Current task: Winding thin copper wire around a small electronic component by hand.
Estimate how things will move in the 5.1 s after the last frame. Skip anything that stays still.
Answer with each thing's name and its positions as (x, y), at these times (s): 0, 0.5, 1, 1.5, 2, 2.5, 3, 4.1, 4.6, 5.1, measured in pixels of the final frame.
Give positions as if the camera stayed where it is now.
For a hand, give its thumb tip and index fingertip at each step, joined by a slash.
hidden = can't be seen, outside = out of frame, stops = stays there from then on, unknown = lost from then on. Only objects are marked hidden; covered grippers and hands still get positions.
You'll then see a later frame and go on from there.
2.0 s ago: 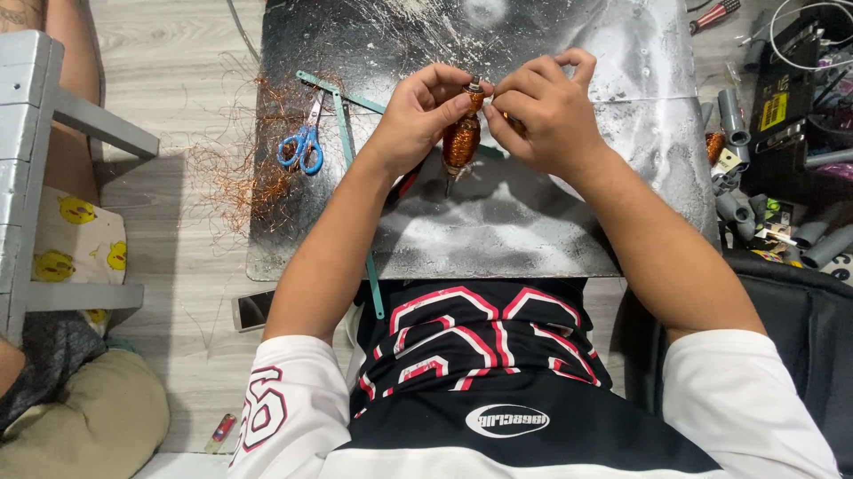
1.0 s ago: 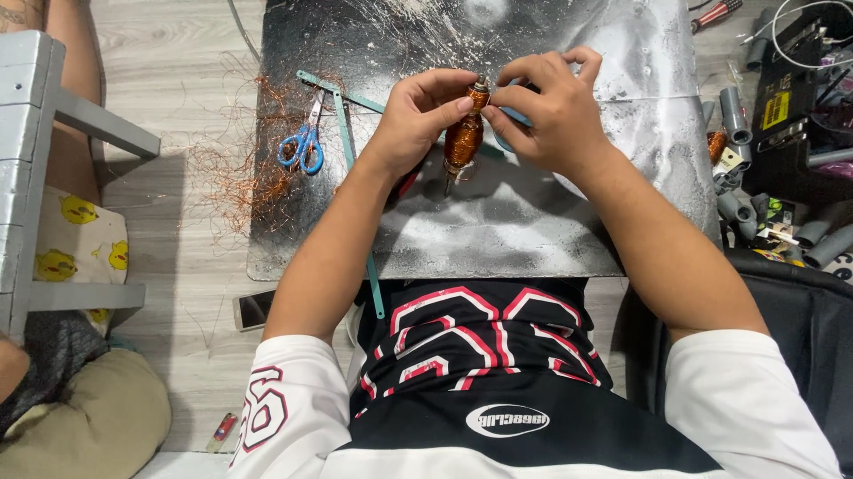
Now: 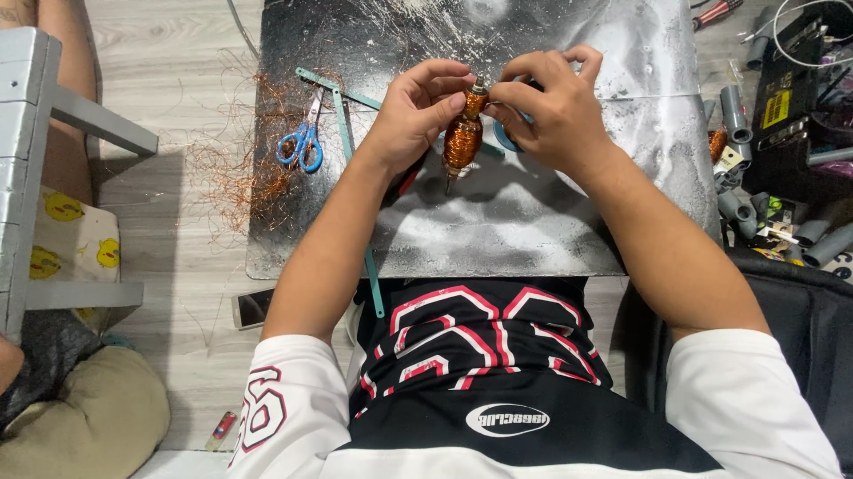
blue spool of copper wire: (516, 114) (516, 114) (516, 114) (516, 114) (516, 114) (516, 114) (516, 114) (520, 102) (529, 89) (526, 89)
left hand: (462, 104)/(464, 73) (478, 119)/(476, 80) (474, 110)/(472, 74) (472, 113)/(478, 71) (474, 114)/(469, 45) (475, 122)/(482, 69) (469, 117)/(475, 78) (463, 116)/(476, 83) (476, 117)/(482, 75) (495, 128)/(494, 83)
right hand: (487, 102)/(494, 99) (482, 107)/(495, 103) (491, 108)/(495, 107) (486, 109)/(495, 107) (484, 111)/(501, 111) (482, 115)/(494, 110) (490, 123)/(495, 105) (503, 107)/(499, 71) (511, 95)/(508, 50) (501, 94)/(506, 53)

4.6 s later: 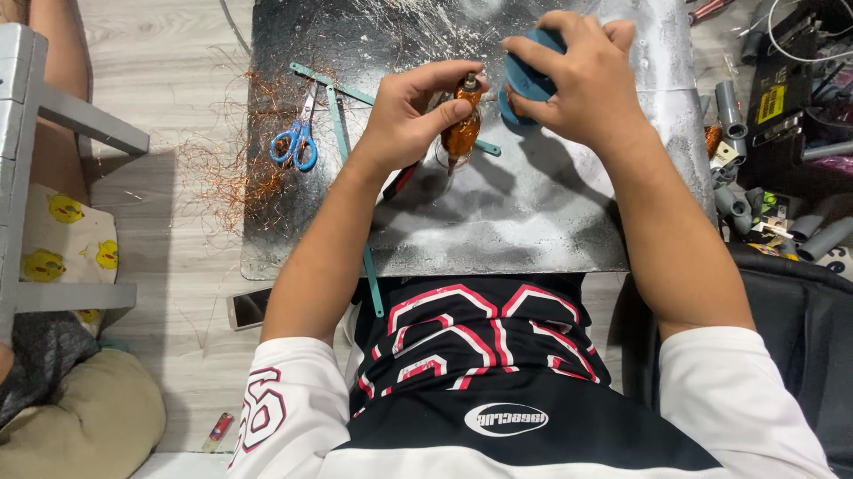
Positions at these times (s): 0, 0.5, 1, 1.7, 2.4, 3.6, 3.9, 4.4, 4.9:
copper-wound motor armature: (461, 128) (471, 127) (477, 129) (461, 122) (451, 114) (453, 115) (458, 115) (445, 107) (452, 122)
left hand: (474, 111)/(480, 68) (493, 123)/(493, 77) (504, 133)/(501, 95) (475, 102)/(476, 67) (451, 82)/(457, 53) (442, 72)/(457, 50) (451, 82)/(461, 55) (427, 66)/(441, 36) (438, 79)/(450, 60)
right hand: (510, 89)/(506, 43) (499, 87)/(504, 45) (509, 93)/(502, 48) (504, 95)/(508, 97) (488, 108)/(496, 104) (479, 103)/(480, 101) (478, 109)/(480, 98) (488, 102)/(481, 96) (484, 116)/(483, 115)

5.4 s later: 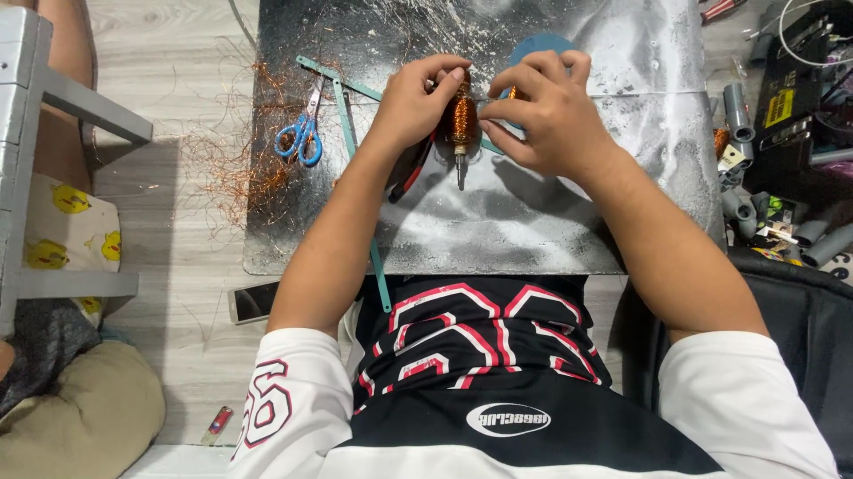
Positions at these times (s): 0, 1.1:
left hand: (459, 76)/(468, 67) (418, 381)/(426, 386)
right hand: (487, 118)/(491, 117) (697, 68)/(684, 67)

